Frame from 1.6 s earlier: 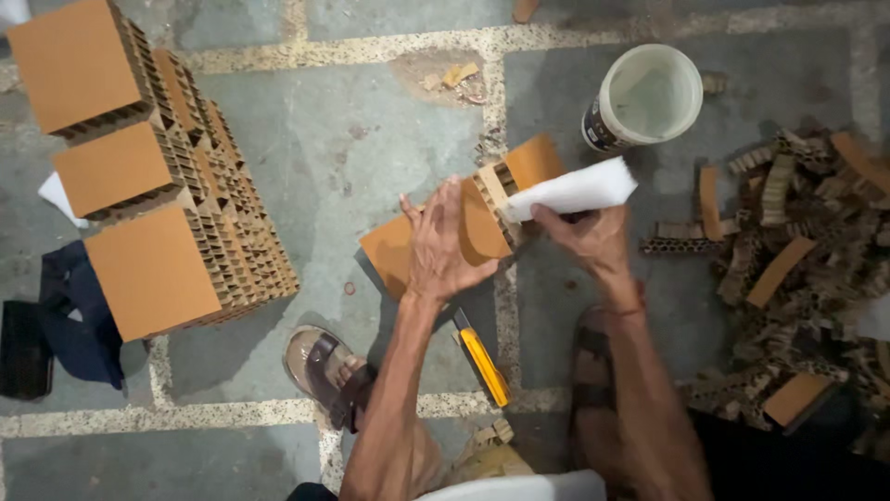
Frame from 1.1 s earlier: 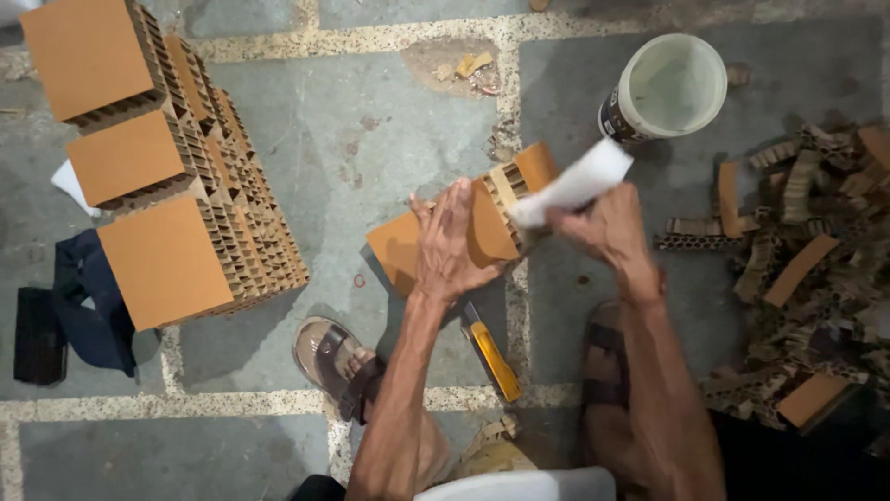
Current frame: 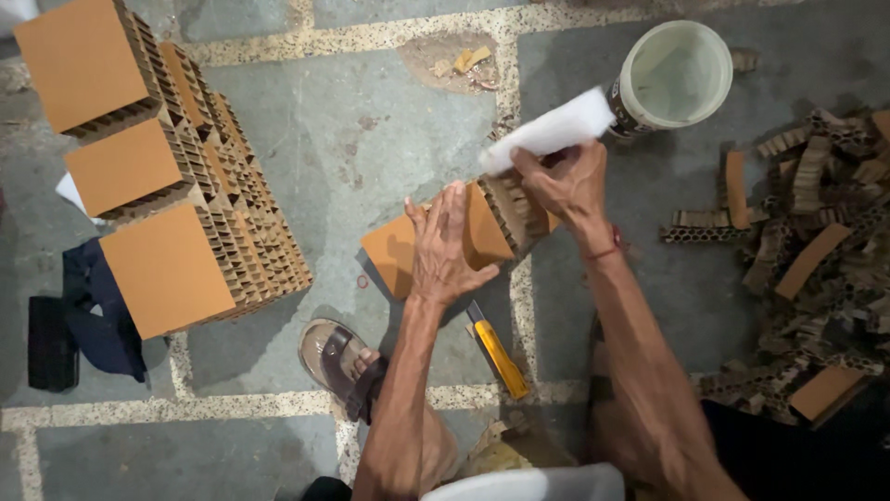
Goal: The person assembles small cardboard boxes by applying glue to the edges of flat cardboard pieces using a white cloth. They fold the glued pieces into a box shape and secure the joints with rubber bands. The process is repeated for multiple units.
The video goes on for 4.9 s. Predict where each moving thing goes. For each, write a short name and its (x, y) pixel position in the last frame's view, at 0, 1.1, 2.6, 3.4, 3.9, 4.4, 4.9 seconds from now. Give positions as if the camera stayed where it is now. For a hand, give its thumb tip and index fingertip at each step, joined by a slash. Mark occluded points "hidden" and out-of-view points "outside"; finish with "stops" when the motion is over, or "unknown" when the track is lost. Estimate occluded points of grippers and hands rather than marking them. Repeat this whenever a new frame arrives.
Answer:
three-panel honeycomb cardboard piece: (469, 227) (459, 210) (456, 230) (451, 210) (452, 221) (460, 234) (459, 233)
white foam strip: (549, 132) (561, 200) (690, 172) stops
left hand: (497, 271)/(457, 186) (493, 247)/(424, 180) (389, 258)/(354, 261) (439, 231)/(409, 224) (481, 214)/(374, 210) (483, 210)/(364, 205) (480, 209)/(364, 204)
right hand: (517, 154)/(528, 140) (536, 225)/(550, 200) (527, 215)/(553, 190) (456, 221)/(501, 207) (476, 226)/(504, 208) (605, 258)/(611, 254) (588, 283)/(604, 274)

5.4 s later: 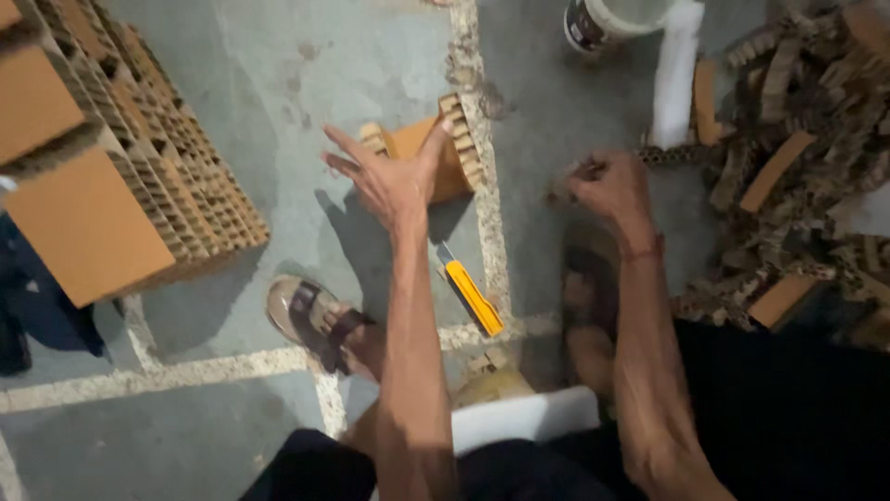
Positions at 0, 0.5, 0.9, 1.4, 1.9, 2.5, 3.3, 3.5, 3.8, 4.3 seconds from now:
three-panel honeycomb cardboard piece: (421, 157) (423, 166) (415, 110) (404, 112) (404, 112) (404, 112) (404, 112) (404, 112) (404, 112) (399, 123)
thin rubber band: hidden hidden hidden hidden (435, 148) (426, 160) (403, 150) (406, 138) (404, 134) (404, 158)
left hand: (445, 127)/(323, 127) (436, 133)/(369, 132) (418, 156)/(371, 153) (420, 157)/(352, 146) (437, 158)/(424, 145) (429, 165)/(418, 141) (337, 153)/(332, 113) (337, 136)/(334, 119) (329, 117)/(323, 88) (382, 206)/(354, 171)
right hand: (573, 175)/(583, 173) (464, 178)/(479, 141) (461, 191)/(470, 158) (494, 163)/(487, 130) (469, 170)/(455, 136) (449, 178)/(433, 154) (461, 132)/(458, 66) (460, 124)/(462, 78) (456, 127)/(462, 65) (450, 127)/(466, 107)

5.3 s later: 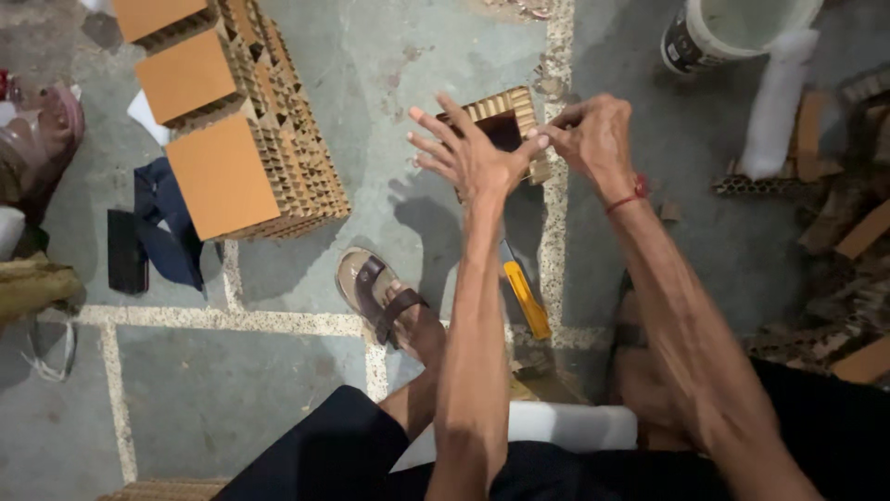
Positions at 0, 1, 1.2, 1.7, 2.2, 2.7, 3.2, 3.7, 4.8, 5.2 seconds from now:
three-panel honeycomb cardboard piece: (496, 128) (505, 119) (507, 117) (496, 125) (458, 126) (482, 127) (491, 113) (496, 101) hidden hidden
three-panel honeycomb cardboard piece: (186, 78) (186, 78) (186, 78) (186, 78) (186, 78) (186, 78) (186, 78) (186, 78) (198, 12) (537, 60)
thin rubber band: hidden hidden hidden hidden (479, 179) (488, 177) (496, 119) (500, 106) hidden hidden
left hand: (547, 141)/(434, 98) (550, 138)/(439, 94) (549, 135)/(440, 92) (544, 136)/(438, 93) (461, 184)/(451, 188) (462, 186)/(444, 164) (454, 121)/(442, 113) (462, 109)/(456, 113) (299, 155)/(129, 107) (449, 189)/(331, 83)
right hand: (535, 125)/(555, 121) (544, 97)/(553, 98) (522, 81)/(528, 75) (548, 173)/(548, 160) (510, 176)/(518, 149) (513, 171)/(522, 153) (515, 130)/(556, 67) (523, 124)/(562, 58) (550, 12)/(482, 25) (606, 66)/(576, 45)

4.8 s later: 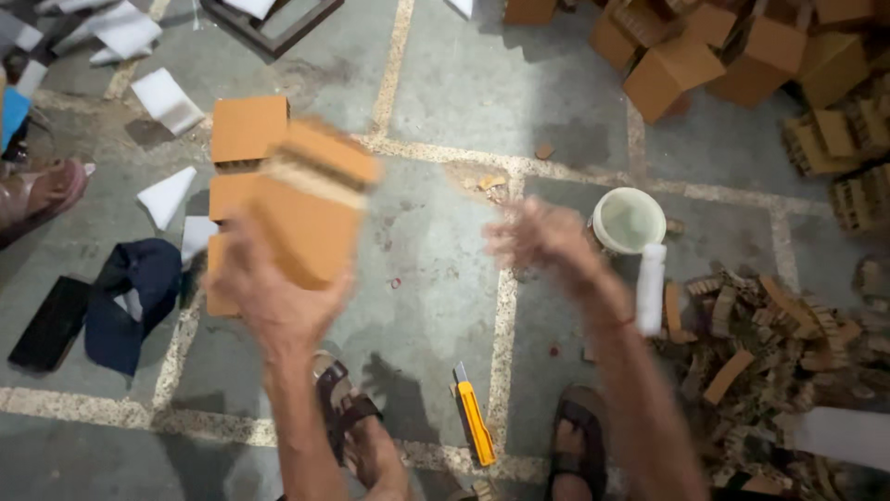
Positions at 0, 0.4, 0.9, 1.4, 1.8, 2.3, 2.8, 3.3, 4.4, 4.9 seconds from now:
three-panel honeycomb cardboard piece: (317, 181) (516, 251) (433, 295) (462, 295) (475, 285) (488, 277) (486, 285) (488, 290) (497, 284) (486, 281)
white foam strip: (649, 288) (649, 288) (649, 288) (691, 220) (646, 211) (690, 248) (600, 280) (559, 240) (566, 284) (551, 285)
left hand: (353, 276)/(254, 220) (455, 320)/(387, 237) (361, 331)/(365, 322) (372, 322)/(375, 312) (386, 331)/(389, 315) (428, 327)/(434, 294) (423, 337)/(432, 315) (429, 344)/(436, 320) (422, 346)/(432, 320) (412, 342)/(423, 325)
right hand: (545, 220)/(503, 221) (558, 262)/(539, 248) (621, 308)/(591, 298) (679, 229)/(686, 225) (637, 222)/(657, 213) (699, 247)/(694, 251) (583, 299)/(595, 278) (527, 248)/(539, 239) (540, 314)/(552, 290) (529, 309)/(548, 283)

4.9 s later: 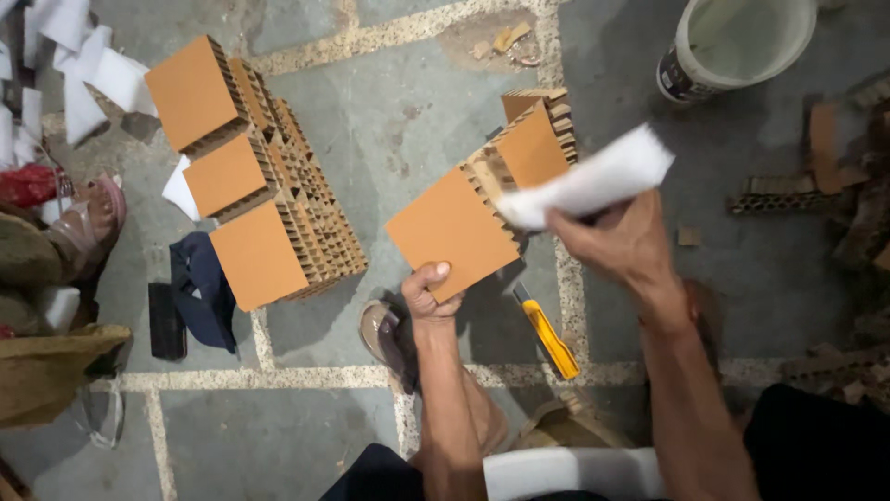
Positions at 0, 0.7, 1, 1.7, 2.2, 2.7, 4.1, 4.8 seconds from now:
three-panel honeycomb cardboard piece: (517, 163) (499, 162) (507, 160) (518, 190) (475, 211) (474, 199) (499, 193) (500, 197)
white foam strip: (588, 181) (609, 196) (561, 140) (555, 212) (811, 97) outside (584, 172) (590, 182)
left hand: (440, 263)/(450, 239) (427, 263)/(433, 236) (438, 266)/(446, 236) (424, 270)/(428, 243) (419, 266)/(409, 255) (484, 235)/(427, 190) (524, 237)/(468, 158) (527, 237)/(470, 163)
right hand: (558, 222)/(586, 173) (567, 234)/(589, 197) (530, 177)/(532, 161) (539, 239)/(543, 219) (760, 117)/(782, 104) (758, 29)/(777, 5) (550, 173)/(562, 159) (565, 201)/(574, 183)

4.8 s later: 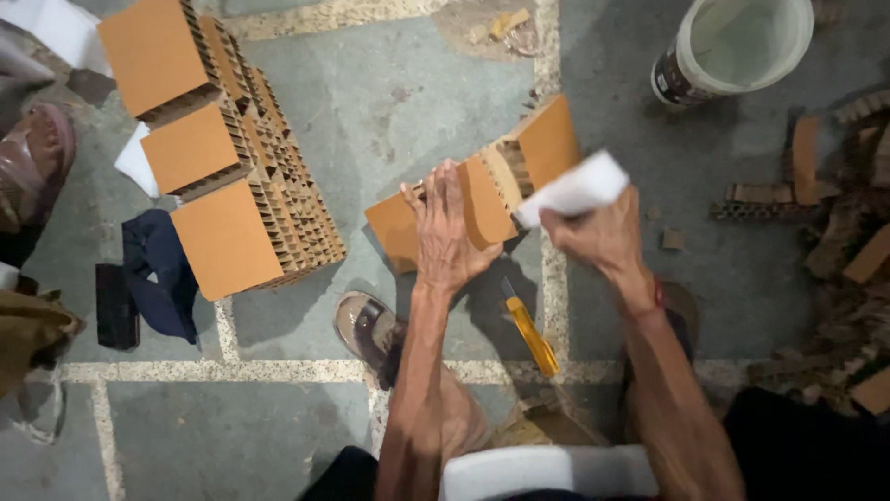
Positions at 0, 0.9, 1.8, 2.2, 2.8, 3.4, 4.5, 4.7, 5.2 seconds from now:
white foam strip: (573, 191) (557, 149) outside outside outside (546, 163) (562, 173) (513, 206) (437, 247)
left hand: (502, 241)/(446, 164) (502, 236)/(425, 168) (492, 232)/(442, 149) (506, 227)/(449, 141) (494, 212)/(463, 168) (490, 212)/(457, 168) (485, 218)/(425, 154) (441, 267)/(381, 202) (417, 238)/(380, 208)
right hand: (544, 207)/(553, 189) (535, 178)/(551, 151) (852, 16)/outside (738, 36)/(778, 3) (786, 26)/(791, 21) (521, 170)/(530, 163) (538, 202)/(547, 192) (484, 229)/(494, 217) (416, 254)/(423, 251)

